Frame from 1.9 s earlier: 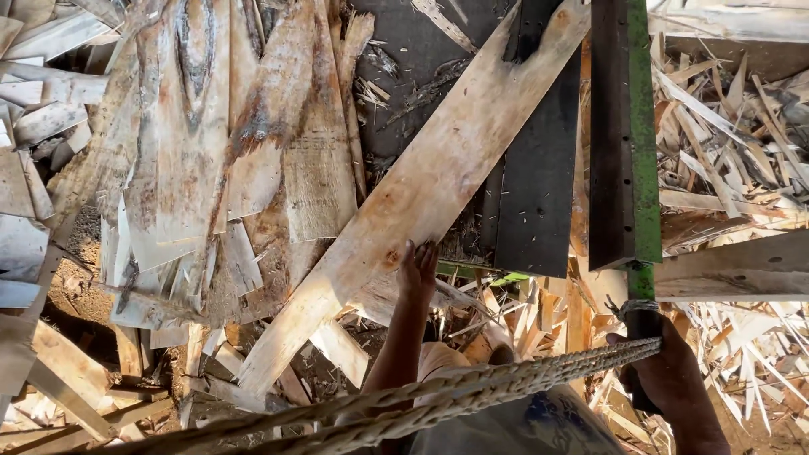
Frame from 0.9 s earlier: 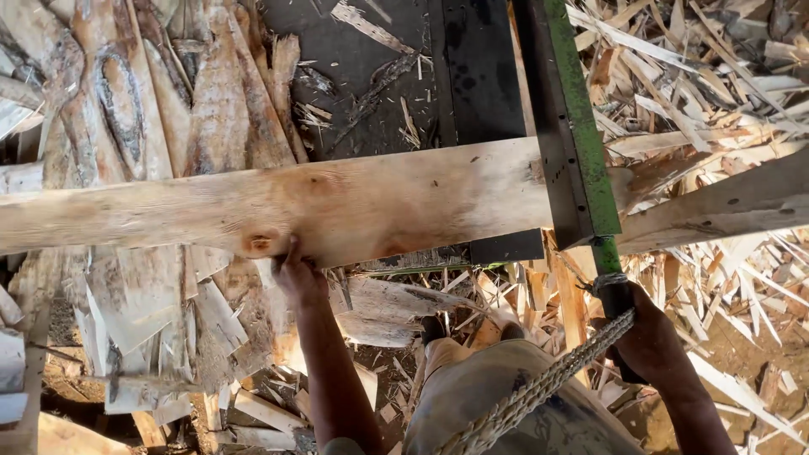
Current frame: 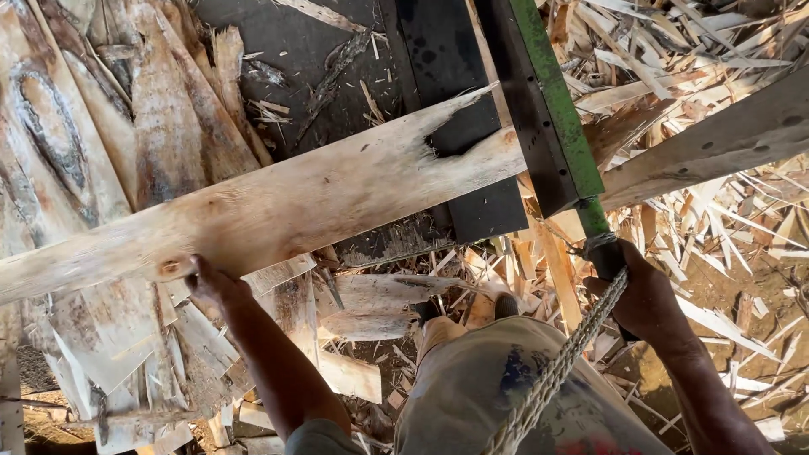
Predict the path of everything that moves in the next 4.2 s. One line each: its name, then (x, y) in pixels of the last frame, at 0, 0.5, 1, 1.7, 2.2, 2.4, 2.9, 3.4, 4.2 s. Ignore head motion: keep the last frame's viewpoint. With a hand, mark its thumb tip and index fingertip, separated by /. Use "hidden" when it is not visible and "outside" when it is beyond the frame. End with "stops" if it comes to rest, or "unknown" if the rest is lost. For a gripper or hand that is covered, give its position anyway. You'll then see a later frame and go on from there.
pale wood veneer strip with brown knots: (265, 217) (265, 223) (260, 202) (278, 194) (312, 220) (362, 244) (355, 247) (368, 243) (304, 200)
green cutter blade lever with black handle: (546, 120) (545, 115) (541, 116) (540, 117) (552, 105) (546, 107) (564, 98) (540, 120) (536, 88)
left hand: (204, 252)/(195, 256) (224, 257)/(195, 258) (195, 234)/(176, 232) (198, 235)/(188, 230) (260, 251)/(236, 245) (309, 275)/(287, 273) (307, 272)/(284, 275) (307, 262)/(281, 261) (280, 225)/(254, 230)
right hand: (589, 284)/(606, 250) (586, 282)/(606, 247) (583, 282)/(600, 252) (569, 285)/(583, 272) (586, 272)/(601, 262) (577, 265)/(597, 255) (618, 254)/(621, 235) (574, 265)/(586, 250) (585, 264)/(594, 237)

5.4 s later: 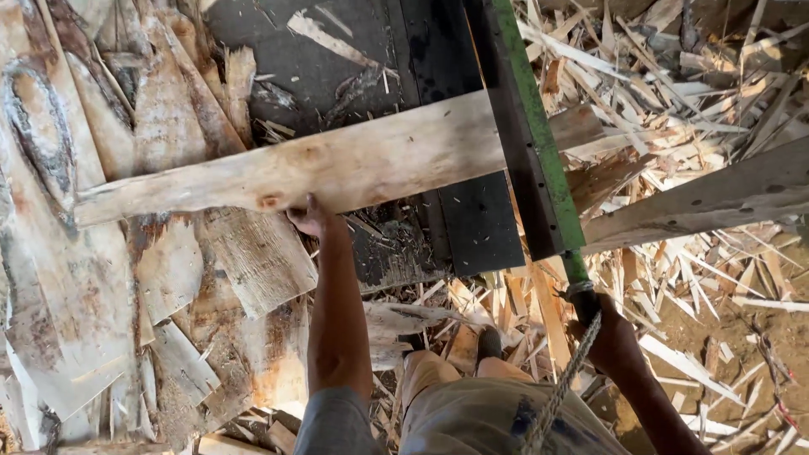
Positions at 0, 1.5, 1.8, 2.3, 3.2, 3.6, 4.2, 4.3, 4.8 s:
pale wood veneer strip with brown knots: (335, 168) (367, 179) (367, 179) (324, 178) (357, 164) (357, 268) (347, 297) (343, 290) (312, 261)
green cutter blade lever with black handle: (537, 158) (590, 159) (559, 149) (555, 133) (539, 112) (559, 133) (558, 144) (557, 149) (573, 164)
left hand: (305, 176)/(288, 185) (653, 306)/(659, 302) (605, 325)/(608, 312) (390, 186)/(381, 191) (317, 226)/(309, 214) (295, 279)/(287, 270) (331, 362)/(344, 352) (306, 370)/(319, 357) (256, 328)/(249, 316)
right hand: (571, 327)/(587, 302) (712, 331)/(714, 301) (581, 344)/(584, 324) (596, 329)/(602, 316) (581, 318)/(580, 293) (596, 328)/(596, 313) (597, 325)/(600, 316) (597, 328)/(599, 315) (602, 338)/(605, 313)

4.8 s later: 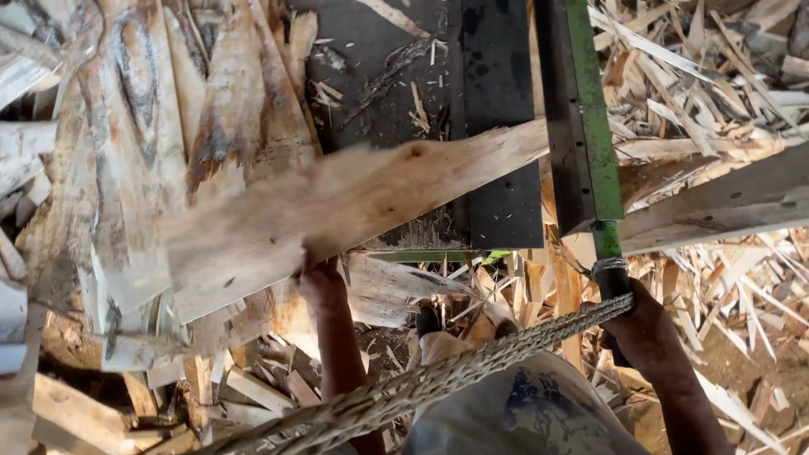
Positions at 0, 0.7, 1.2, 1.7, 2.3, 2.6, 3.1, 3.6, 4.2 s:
pale wood veneer strip with brown knots: (348, 202) (385, 250) (379, 252) (362, 211) (385, 171) (382, 175) (352, 200) (343, 253) (318, 244)
green cutter blade lever with black handle: (582, 133) (591, 151) (591, 151) (591, 151) (609, 133) (579, 150) (584, 142) (581, 130) (581, 130)
left hand: (296, 253)/(292, 244) (289, 288)/(286, 280) (300, 284)/(296, 277) (296, 235)/(292, 231) (338, 184)/(330, 191) (336, 196)/(333, 202) (307, 225)/(307, 221) (281, 278)/(278, 273) (275, 259)/(276, 255)
right hand: (597, 309)/(608, 290) (574, 267)/(570, 265) (502, 308)/(501, 311) (655, 293)/(619, 279) (635, 308)/(639, 296) (587, 311)/(601, 287) (599, 312)/(607, 301) (525, 293)/(547, 270) (545, 324)/(542, 319)

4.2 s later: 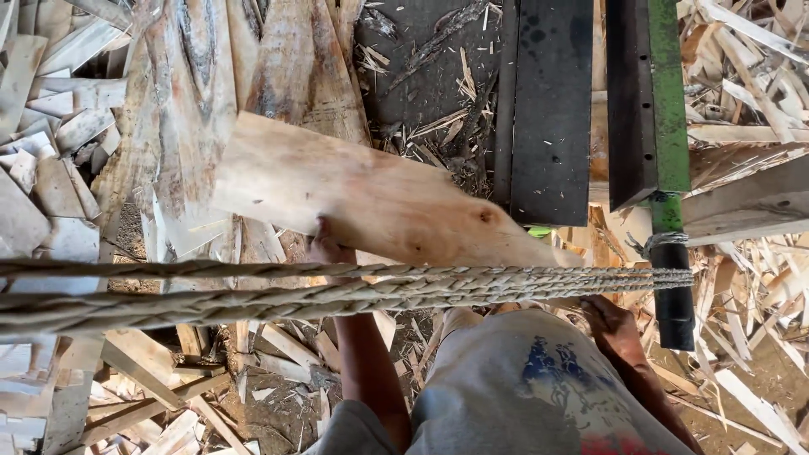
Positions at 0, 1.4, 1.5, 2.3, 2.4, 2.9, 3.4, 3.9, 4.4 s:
pale wood veneer strip with brown knots: (367, 200) (505, 136) (513, 129) (511, 108) (510, 113) (495, 91) (465, 126) (334, 217) (496, 120)
left hand: (323, 219)/(323, 215) (461, 84)/(459, 87) (474, 76)/(470, 83) (507, 219)/(502, 225) (506, 222)/(499, 229) (478, 187)/(477, 184) (438, 213)/(418, 164) (224, 241)/(217, 195) (459, 225)/(465, 223)
right hand: (585, 307)/(582, 302) (565, 324)/(560, 313) (558, 316)/(552, 305) (519, 281)/(506, 272) (521, 279)/(507, 272) (534, 308)/(535, 289) (523, 268)/(550, 231) (499, 143)/(490, 136) (540, 136)/(558, 121)

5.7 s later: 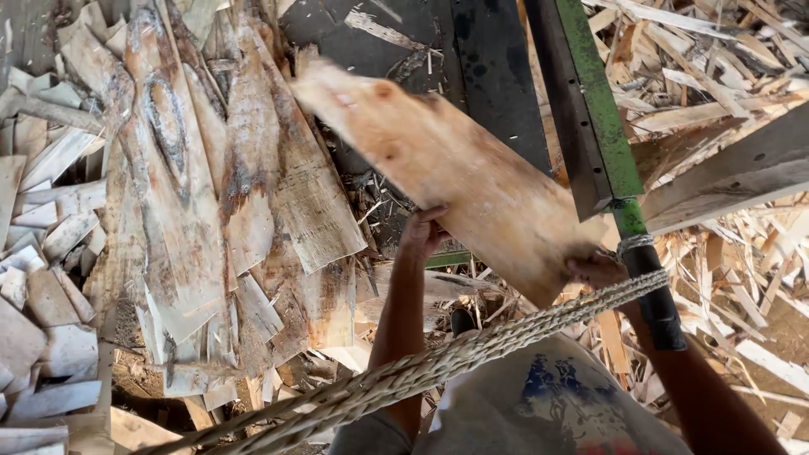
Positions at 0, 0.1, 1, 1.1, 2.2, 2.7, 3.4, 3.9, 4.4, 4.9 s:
pale wood veneer strip with brown knots: (461, 177) (430, 173) (422, 174) (420, 168) (397, 167) (460, 150) (483, 105) (494, 98) (493, 96) (482, 95)
green cutter blade lever with black handle: (594, 120) (594, 120) (565, 132) (566, 132) (563, 118) (566, 117) (568, 118) (569, 124) (580, 108) (579, 120)
left hand: (450, 206)/(449, 199) (446, 213)/(444, 202) (446, 193)/(440, 193) (447, 190)/(446, 188) (430, 196)/(428, 193) (484, 235)/(470, 221) (471, 190)/(459, 166) (477, 174)/(469, 151) (476, 177)/(462, 154) (480, 181)/(464, 162)
right hand: (580, 262)/(571, 256) (594, 246)/(585, 236) (605, 292)/(621, 260) (605, 293)/(620, 263) (595, 287)/(617, 268) (608, 291)/(622, 262) (607, 291)/(627, 254) (602, 287)/(620, 261) (620, 288)/(646, 262) (608, 294)/(624, 272)

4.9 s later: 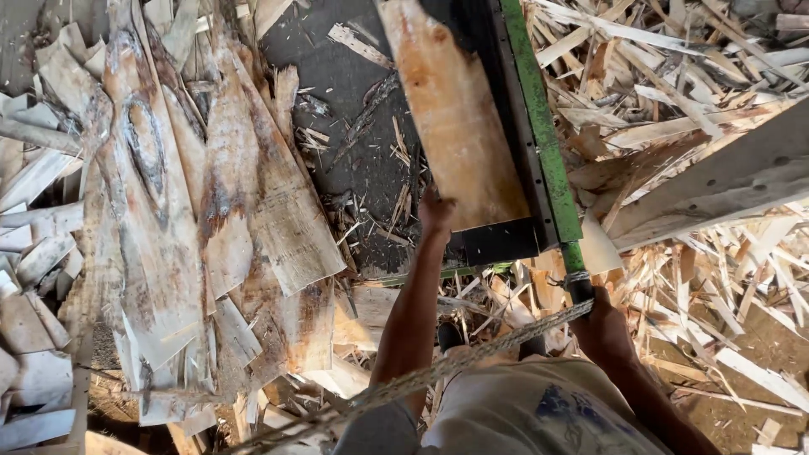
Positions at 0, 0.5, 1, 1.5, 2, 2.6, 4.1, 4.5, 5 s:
pale wood veneer strip with brown knots: (455, 124) (430, 173) (442, 159) (440, 183) (412, 204) (340, 252) hidden hidden hidden
green cutter blade lever with black handle: (541, 152) (566, 169) (550, 181) (515, 183) (492, 250) hidden hidden (163, 257) (163, 257)
left hand: (454, 204)/(440, 185) (453, 244)/(434, 224) (442, 237)/(428, 212) (435, 263)/(419, 240) (417, 305)/(413, 289) (399, 348)/(393, 330) (340, 345)/(344, 330) (353, 320)/(369, 318) (332, 238)/(305, 232)
right hand: (572, 314)/(586, 294) (570, 322)/(586, 303) (575, 322)/(590, 301) (555, 311)/(568, 297) (556, 314)/(571, 306) (498, 325)/(487, 312) (368, 350)/(365, 334) (398, 332)/(397, 316) (413, 329)/(412, 316)

